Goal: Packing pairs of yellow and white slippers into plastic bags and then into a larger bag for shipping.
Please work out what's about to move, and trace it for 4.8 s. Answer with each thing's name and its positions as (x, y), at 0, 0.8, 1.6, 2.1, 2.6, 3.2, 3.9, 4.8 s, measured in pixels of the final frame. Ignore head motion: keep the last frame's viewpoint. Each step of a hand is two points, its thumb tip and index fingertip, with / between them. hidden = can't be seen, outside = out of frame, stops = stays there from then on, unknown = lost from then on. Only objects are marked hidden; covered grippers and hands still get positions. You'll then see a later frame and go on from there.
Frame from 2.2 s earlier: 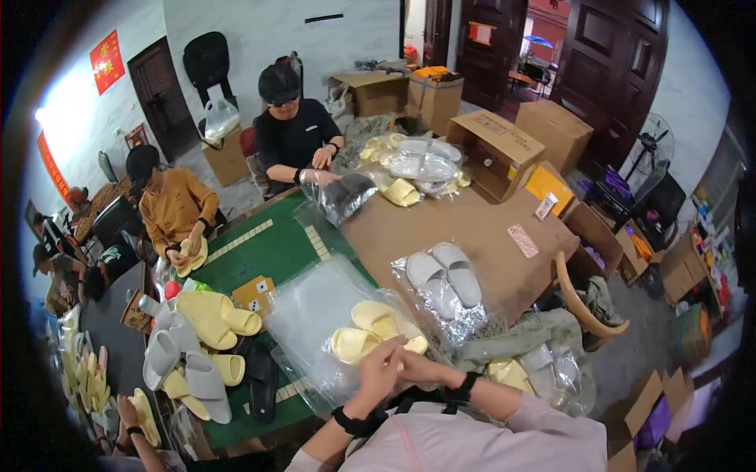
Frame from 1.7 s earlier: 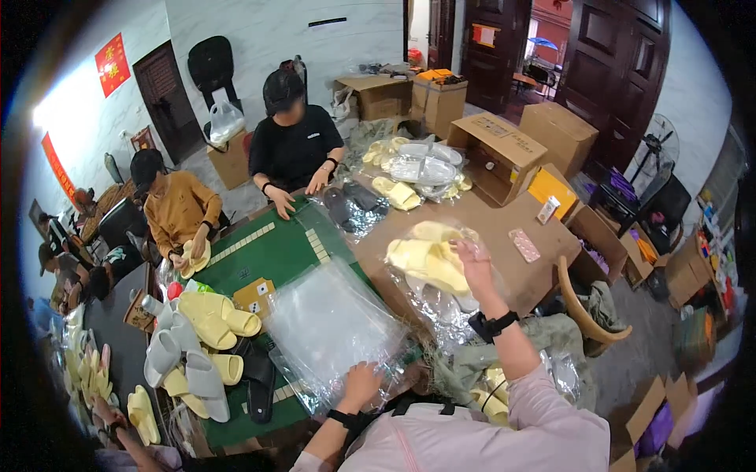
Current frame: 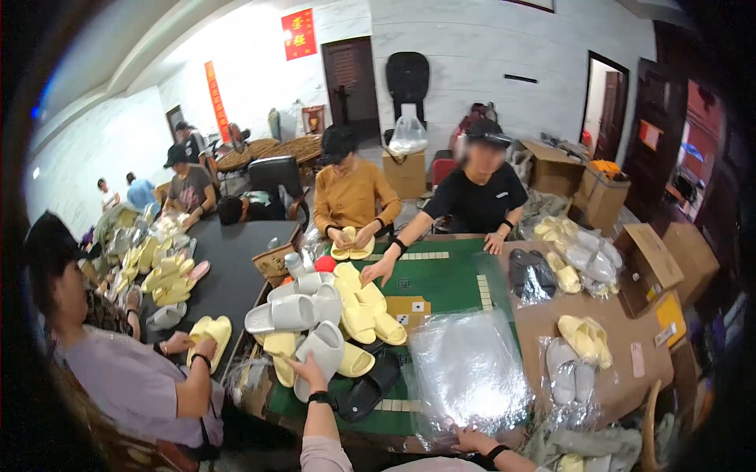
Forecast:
pair of white slippers: (314, 348) (309, 322) (432, 346) (480, 361) (509, 369) (509, 369) (493, 372) (497, 371)
left hand: (308, 354)/(281, 352) (322, 333)/(318, 318) (446, 361)/(445, 347) unknown
right hand: (451, 448)/(455, 424) (447, 444)/(445, 431) (433, 444)/(432, 437) (442, 433)/(444, 428) (474, 395)/(477, 395) (465, 417)/(465, 418) (481, 391)/(485, 386) (493, 372)/(494, 366)

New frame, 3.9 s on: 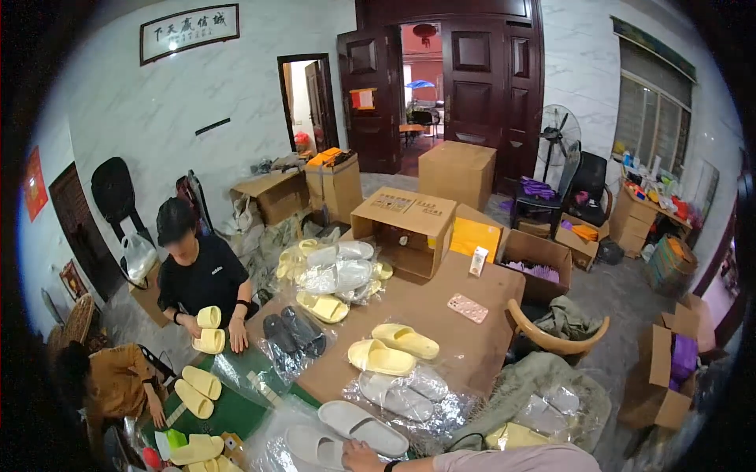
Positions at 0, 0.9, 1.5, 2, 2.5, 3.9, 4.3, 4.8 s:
pair of white slippers: (345, 438) (343, 440) outside (350, 464) (352, 460) outside outside outside
clear plastic bag: (283, 431) (283, 431) (283, 431) (283, 431) (283, 431) (283, 431) (310, 462) (310, 464)
right hand: (350, 465)/(348, 458) (336, 453)/(330, 447) outside/(326, 471) outside outside/(350, 471) outside outside outside

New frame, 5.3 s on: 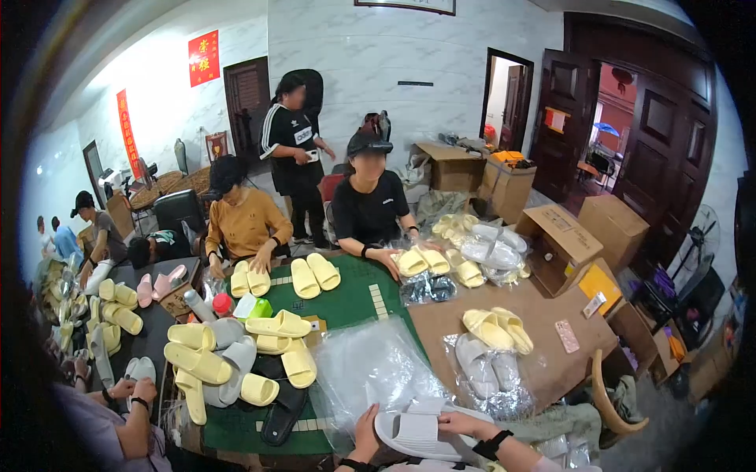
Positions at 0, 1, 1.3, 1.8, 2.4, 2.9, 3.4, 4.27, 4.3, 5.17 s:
pair of white slippers: (432, 430) (436, 413) (422, 403) (413, 388) (406, 407) (426, 389) (509, 300) (499, 337) stops
clear plastic bag: (373, 372) (373, 367) (384, 374) (390, 378) (401, 387) (423, 384) (509, 300) (499, 337) stops
pair of yellow slippers: (196, 353) (196, 353) (196, 353) (196, 353) (196, 353) (196, 353) (196, 353) (196, 353) (196, 353) (204, 367)
left hand: (387, 424)/(379, 404) (388, 420)/(389, 403) (404, 425)/(411, 409) (422, 429)/(432, 416) (382, 400)/(390, 396) (387, 411)/(377, 391) (390, 448)/(385, 436) (358, 433)/(358, 423) (348, 427)/(349, 416) (223, 370)/(213, 369)
right hand: (436, 426)/(430, 427) (420, 423)/(426, 422) (411, 427)/(417, 419) (404, 398)/(405, 391) (393, 443)/(396, 425) (467, 365)/(462, 371) (508, 308)/(507, 306) (398, 450)/(389, 436) (398, 449)/(390, 435) (394, 460)/(389, 440)

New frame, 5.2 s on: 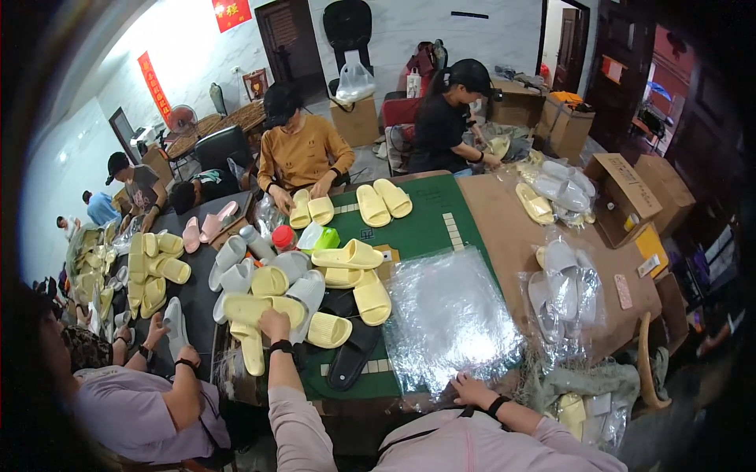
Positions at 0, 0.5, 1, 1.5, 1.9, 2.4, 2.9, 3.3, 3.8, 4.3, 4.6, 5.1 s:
pair of yellow slippers: (263, 309) (314, 289) (454, 318) (455, 336) (455, 331) (467, 328) (465, 332) (474, 330) (471, 323) (472, 320) (493, 346) (495, 369)
left hand: (284, 310)/(273, 310) (319, 291)/(318, 293) (467, 329)/(461, 314) (423, 359)/(416, 335) (409, 352)/(403, 327) (441, 346)/(429, 343) (439, 358)/(434, 351) (453, 375)/(452, 368) (460, 388)/(460, 371) (457, 381)/(457, 371) (452, 375)/(451, 370) (454, 371)/(446, 369)
right hand: (456, 402)/(452, 380) (459, 403)/(453, 382) (456, 404)/(447, 385) (448, 405)/(438, 387) (438, 393)/(435, 385) (455, 362)/(455, 357) (467, 352)/(467, 350) (494, 332)/(498, 325) (468, 347)/(468, 340) (470, 326)/(473, 325) (503, 342)/(501, 341) (504, 359)/(500, 360)

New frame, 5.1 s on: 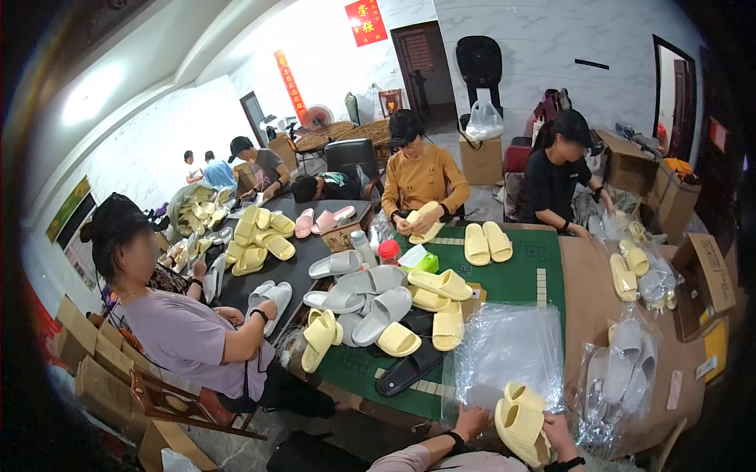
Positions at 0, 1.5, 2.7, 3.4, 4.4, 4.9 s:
pair of yellow slippers: (523, 425) (529, 433) (512, 389) (619, 317) (618, 297) (618, 297)
clear plastic bag: (506, 360) (513, 362) (517, 376) (621, 314) (618, 298) (618, 298)
left hand: (490, 418)/(484, 414) (504, 400)/(505, 396) (519, 381)/(525, 378) (497, 408)/(501, 394) (485, 421)/(489, 413) (385, 333)/(367, 328)
right hand: (537, 420)/(533, 420) (541, 428)/(539, 430) (510, 408)/(508, 386) (652, 315)/(646, 310) (493, 430)/(494, 417) (486, 434)/(490, 428)

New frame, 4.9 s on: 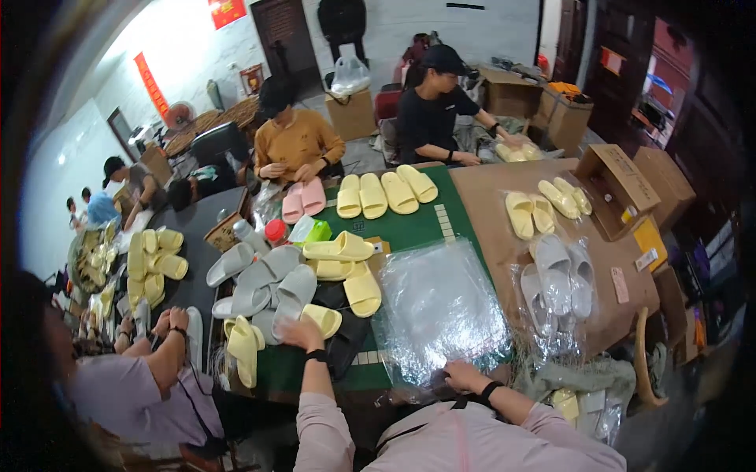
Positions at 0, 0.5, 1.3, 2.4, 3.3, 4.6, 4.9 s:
pair of white slippers: (287, 301) (293, 275) (466, 269) (463, 309) (494, 363) (516, 362) (523, 354)
left hand: (309, 315)/(290, 316) (298, 301)/(301, 299) (456, 331)/(448, 318) (437, 384)/(438, 372) (429, 383)/(432, 374) (437, 344)/(437, 339) (443, 341)/(444, 336)
right hand: (451, 379)/(452, 372) (446, 387)/(444, 374) (461, 362)/(460, 354) (437, 335)/(440, 317) (495, 368)/(490, 361) (491, 371)/(496, 366) (492, 370)/(492, 358)

